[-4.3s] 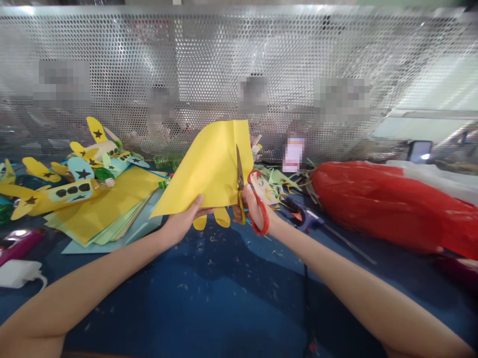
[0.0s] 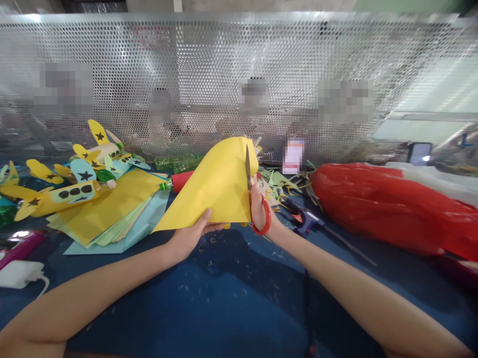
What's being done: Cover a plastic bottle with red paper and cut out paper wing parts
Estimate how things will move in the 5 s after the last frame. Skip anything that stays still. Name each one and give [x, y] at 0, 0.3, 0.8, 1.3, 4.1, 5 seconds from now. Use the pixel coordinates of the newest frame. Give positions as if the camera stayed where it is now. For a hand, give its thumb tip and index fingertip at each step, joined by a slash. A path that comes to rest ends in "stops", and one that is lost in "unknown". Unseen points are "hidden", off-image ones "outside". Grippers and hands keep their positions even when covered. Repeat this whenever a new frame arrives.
large yellow paper sheet: [214, 189] [214, 189] [215, 189] [215, 191] [202, 204] [198, 205]
red and yellow handled scissors: [253, 193] [253, 193] [253, 193] [255, 187] [226, 196] [227, 193]
left hand: [213, 207]/[221, 207] [213, 208]/[222, 208] [214, 208]/[222, 207] [248, 308]/[250, 302] [183, 177]/[206, 132] [181, 171]/[198, 130]
right hand: [249, 183]/[232, 186] [252, 181]/[234, 185] [253, 180]/[232, 200] [248, 182]/[242, 197] [226, 202]/[224, 215] [231, 206]/[240, 211]

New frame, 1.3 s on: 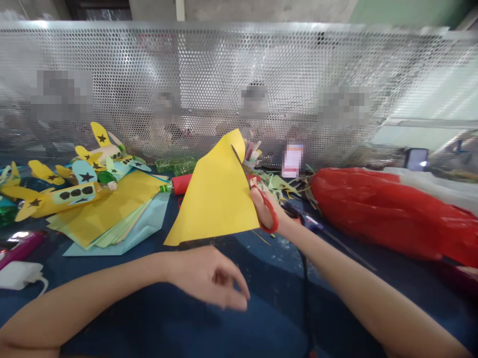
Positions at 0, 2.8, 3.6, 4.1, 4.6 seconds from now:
large yellow paper sheet: [215, 194] [202, 207] [198, 208] [128, 178] [143, 194]
red and yellow handled scissors: [254, 191] [226, 199] [227, 196] hidden hidden
long yellow paper strip: hidden hidden [194, 160] [105, 110] [157, 168]
left hand: [247, 311]/[249, 305] [185, 180]/[207, 137] [182, 174]/[200, 135] [101, 127]/[75, 103] unknown
right hand: [247, 186]/[241, 200] [226, 205]/[224, 218] [231, 209]/[239, 214] unknown

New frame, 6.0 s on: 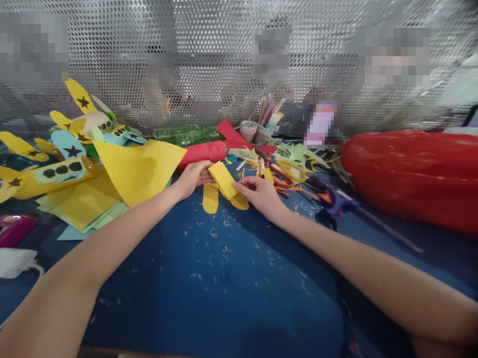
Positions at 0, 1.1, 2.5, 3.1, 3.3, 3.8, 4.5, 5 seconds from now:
long yellow paper strip: [225, 181] [228, 183] [229, 180] [229, 180] [227, 178] [225, 172] stops
left hand: [212, 161]/[219, 167] [224, 170]/[228, 171] [221, 166]/[225, 169] [222, 167]/[223, 168] [218, 165]/[220, 165] [215, 161]/[216, 162] stops
right hand: [233, 184]/[236, 191] [232, 185]/[236, 186] [233, 183]/[237, 187] [233, 183]/[237, 188] [231, 185]/[237, 187] [237, 177]/[243, 182] [232, 184]/[236, 187] [235, 181]/[237, 187]

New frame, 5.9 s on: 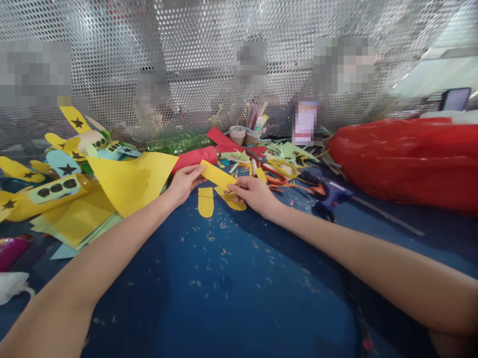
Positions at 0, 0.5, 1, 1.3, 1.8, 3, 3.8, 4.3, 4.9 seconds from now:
left hand: [205, 165]/[207, 166] [205, 164]/[206, 166] [205, 165]/[206, 166] [205, 165]/[206, 166] [205, 165]/[206, 166] [206, 166]/[206, 167] [208, 167]/[207, 168] [210, 170]/[208, 169] [212, 173]/[210, 167]
right hand: [224, 187]/[230, 193] [226, 185]/[228, 191] [229, 178]/[230, 185] [230, 178]/[230, 185] [230, 179]/[230, 185] [228, 182]/[234, 185] [230, 174]/[237, 183] [229, 180]/[238, 182] [234, 172]/[229, 174]

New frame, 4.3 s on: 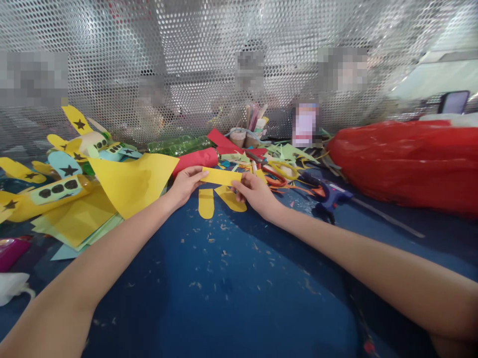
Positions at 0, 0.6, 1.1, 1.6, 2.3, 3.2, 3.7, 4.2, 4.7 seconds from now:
red and yellow handled scissors: [273, 171] [273, 171] [273, 171] [273, 171] [273, 171] [264, 157] [250, 175] [246, 185] [247, 187]
long yellow paper strip: [221, 177] [222, 178] [219, 188] [224, 180] [240, 177] [211, 176] [197, 155] [206, 170] [206, 176]
left hand: [210, 171]/[209, 170] [213, 174]/[211, 169] [217, 180]/[218, 177] [204, 175]/[202, 173] [231, 190]/[235, 175] [211, 179]/[221, 155] [197, 166]/[200, 136] [202, 181]/[217, 148] [201, 186]/[220, 155]
right hand: [229, 181]/[238, 184] [235, 174]/[229, 176] [222, 195]/[219, 180] [236, 176]/[244, 176] [243, 170]/[249, 166] [257, 156]/[267, 163] [240, 176]/[256, 193] [237, 187]/[251, 203] [233, 190]/[250, 206]

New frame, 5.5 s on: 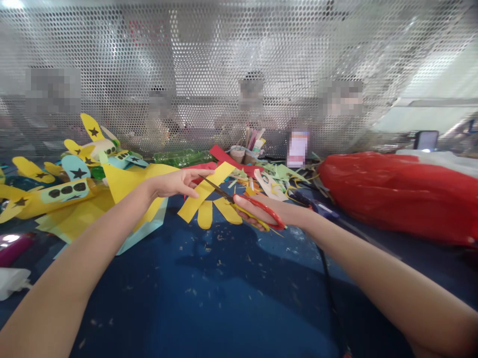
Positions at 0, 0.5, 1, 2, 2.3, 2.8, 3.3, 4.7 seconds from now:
red and yellow handled scissors: [243, 203] [242, 204] [248, 194] [263, 201] stops
long yellow paper strip: [205, 191] [204, 191] [193, 201] [211, 198] [208, 190] [219, 195] [225, 199] [225, 197]
short yellow paper offcut: hidden hidden [215, 177] [255, 174] [249, 170] [245, 170] stops
left hand: [201, 199]/[219, 174] [199, 196]/[217, 174] [197, 199]/[214, 175] [213, 197]/[219, 183] [212, 186]/[212, 184] [223, 197]/[223, 196] [228, 207]/[230, 205] [226, 203]/[226, 201]
right hand: [230, 201]/[250, 220] [231, 197]/[250, 217] [235, 192]/[253, 208] [258, 177]/[262, 170] [252, 177]/[257, 166] [224, 204]/[229, 206] [226, 199]/[234, 201] [229, 196]/[233, 196]

